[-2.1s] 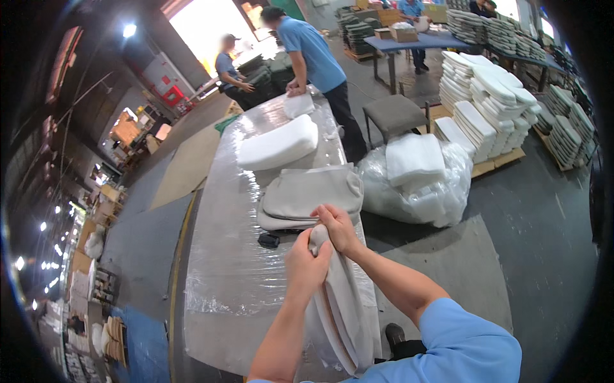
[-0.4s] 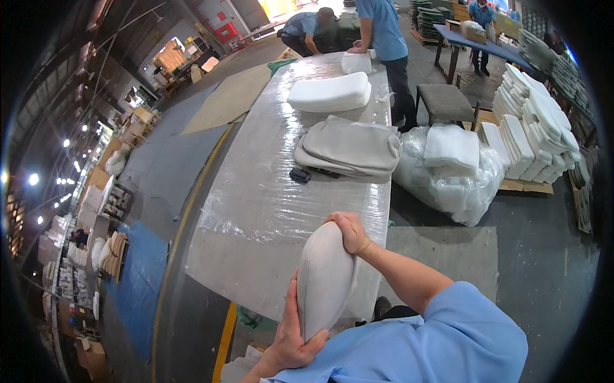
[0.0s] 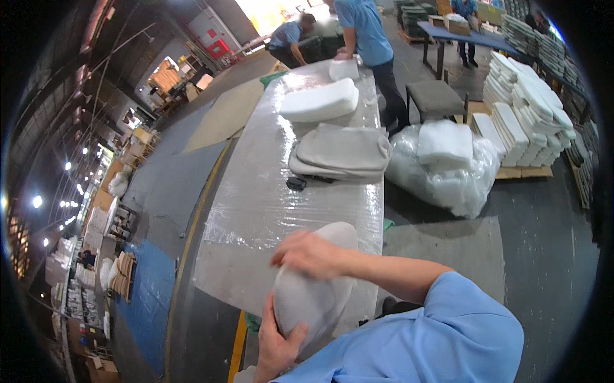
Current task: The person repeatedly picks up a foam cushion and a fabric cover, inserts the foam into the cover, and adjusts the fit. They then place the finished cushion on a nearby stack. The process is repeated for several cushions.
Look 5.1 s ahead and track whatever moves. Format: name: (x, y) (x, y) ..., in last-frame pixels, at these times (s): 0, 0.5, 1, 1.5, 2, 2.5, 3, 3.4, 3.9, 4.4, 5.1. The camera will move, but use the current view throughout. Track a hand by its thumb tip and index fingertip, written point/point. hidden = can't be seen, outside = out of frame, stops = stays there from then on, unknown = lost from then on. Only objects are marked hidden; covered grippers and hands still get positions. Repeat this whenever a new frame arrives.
foam cushion in grey fabric cover: (313, 293) (312, 288) (308, 289) (334, 280) (348, 258) (361, 255) (359, 253) (361, 246) (357, 251) (353, 250) (355, 244)
left hand: (312, 325)/(276, 289) (302, 334)/(267, 308) (287, 343)/(255, 320) (295, 332)/(301, 325) (349, 327)/(344, 320) (349, 313)/(358, 314) (316, 207)/(322, 205) (319, 168)/(331, 171) (326, 202)/(324, 203) (339, 155)/(353, 165) (323, 172)/(341, 170)
right hand: (292, 255)/(290, 256) (322, 236)/(327, 239) (341, 219)/(342, 229) (342, 200)/(329, 210) (335, 197)/(328, 186) (332, 193)/(330, 192) (328, 198)/(326, 196) (329, 195)/(325, 192) (327, 196)/(322, 193) (325, 201)/(326, 202) (338, 209)/(338, 208)

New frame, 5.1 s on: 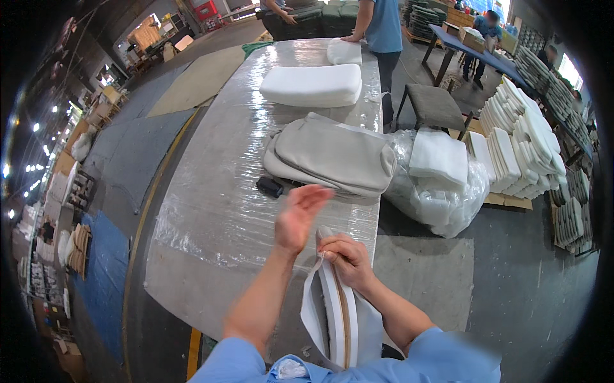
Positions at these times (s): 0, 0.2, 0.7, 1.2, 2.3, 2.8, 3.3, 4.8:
foam cushion in grey fabric cover: (340, 304) (341, 308) (338, 310) (330, 304) (334, 296) (332, 291) (370, 293) (347, 340)
left hand: (300, 198)/(324, 196) (294, 243)/(312, 242) (318, 267)/(332, 274) (309, 222)/(323, 239) (306, 211)/(306, 193) (300, 259)/(314, 249) (341, 305)/(340, 293) (318, 356)/(307, 338)
right hand: (319, 256)/(318, 253) (322, 264)/(322, 261) (317, 274)/(317, 272) (315, 281)/(312, 281) (310, 196)/(299, 183) (349, 229)/(335, 227) (403, 244)/(383, 243) (379, 306)/(384, 296)

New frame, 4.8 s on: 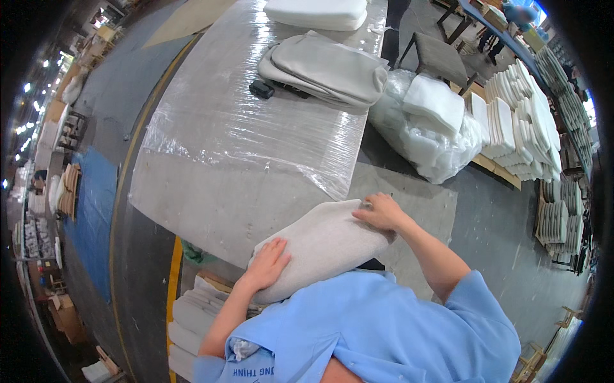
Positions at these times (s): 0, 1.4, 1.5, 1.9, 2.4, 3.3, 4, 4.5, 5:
foam cushion in grey fabric cover: (321, 247) (318, 244) (315, 238) (309, 239) (312, 233) (277, 193) (281, 206) (291, 206) (282, 201)
left hand: (290, 260)/(283, 241) (280, 221)/(278, 225) (282, 219)/(277, 221) (309, 253)/(312, 237) (299, 232)/(301, 222) (246, 166)/(228, 152) (252, 183)/(257, 169) (270, 192)/(276, 180) (231, 149)/(242, 140)
right hand: (357, 216)/(363, 208) (337, 201)/(340, 202) (337, 199)/(340, 197) (325, 258)/(318, 238) (314, 230)/(310, 217) (296, 227)/(304, 192) (278, 161)/(271, 149) (294, 173)/(284, 165) (278, 130)/(268, 126)

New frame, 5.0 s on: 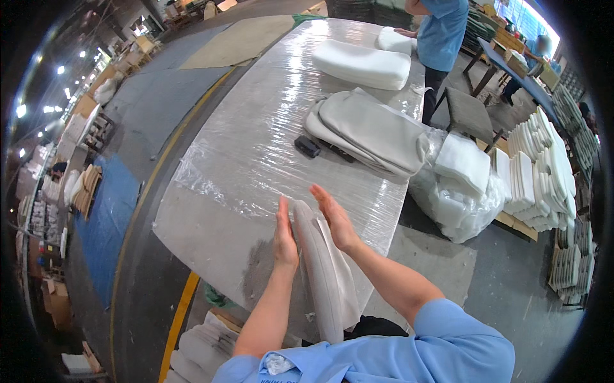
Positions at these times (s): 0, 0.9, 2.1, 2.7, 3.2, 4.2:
foam cushion in grey fabric cover: (324, 270) (328, 264) (327, 269) (323, 248) (328, 249) (325, 239)
left hand: (279, 213)/(287, 201) (294, 225)/(302, 209) (317, 284)/(322, 271) (310, 270)/(319, 259) (331, 288)/(328, 269) (351, 293)/(315, 265)
right hand: (329, 200)/(315, 191) (326, 212)/(309, 203) (333, 271)/(332, 251) (345, 272)/(338, 251) (350, 283)/(340, 270) (345, 260)/(339, 251)

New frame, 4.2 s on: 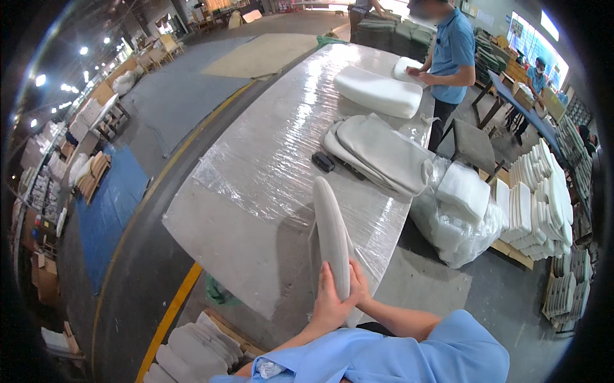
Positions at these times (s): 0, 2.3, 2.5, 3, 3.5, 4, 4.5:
foam cushion in grey fabric cover: (333, 244) (337, 322) (331, 312) (332, 274) (332, 279) (339, 285) (326, 298)
left hand: (354, 293)/(322, 265) (271, 322)/(274, 330) (253, 306)/(261, 311) (252, 302)/(259, 292) (249, 304)/(267, 292) (274, 327)/(278, 309) (247, 314)/(255, 309)
right hand: (349, 266)/(344, 259) (366, 268)/(380, 270) (368, 250)/(378, 256) (409, 218)/(386, 222) (415, 222)/(394, 226) (422, 228)/(403, 232) (416, 261)/(396, 264)

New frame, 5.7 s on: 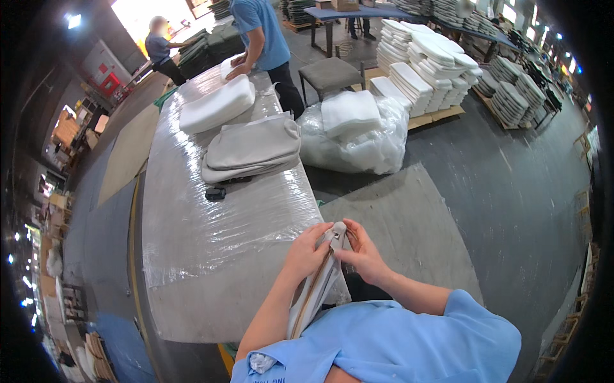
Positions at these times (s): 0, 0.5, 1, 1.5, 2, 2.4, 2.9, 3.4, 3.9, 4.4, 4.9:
foam cushion in grey fabric cover: (317, 282) (326, 279) (328, 281) (319, 279) (304, 289) (264, 279) (268, 275) (277, 264) (275, 260) (281, 268) (282, 267)
left hand: (327, 242)/(330, 224) (341, 235)/(346, 230) (335, 239)/(337, 234) (304, 241)/(300, 227) (261, 333)/(272, 331) (185, 288)/(189, 279) (194, 249)/(204, 231) (219, 239)/(219, 233) (211, 225)/(216, 221) (218, 211)/(228, 209) (218, 209)/(227, 207)
right hand: (338, 252)/(344, 221) (347, 238)/(349, 240) (333, 242)/(335, 244) (333, 231)/(328, 228) (328, 230)/(330, 230) (335, 263)/(339, 261) (288, 266)/(293, 271) (223, 225)/(213, 223) (223, 221)/(221, 224) (228, 224)/(229, 227) (228, 224)/(226, 222)

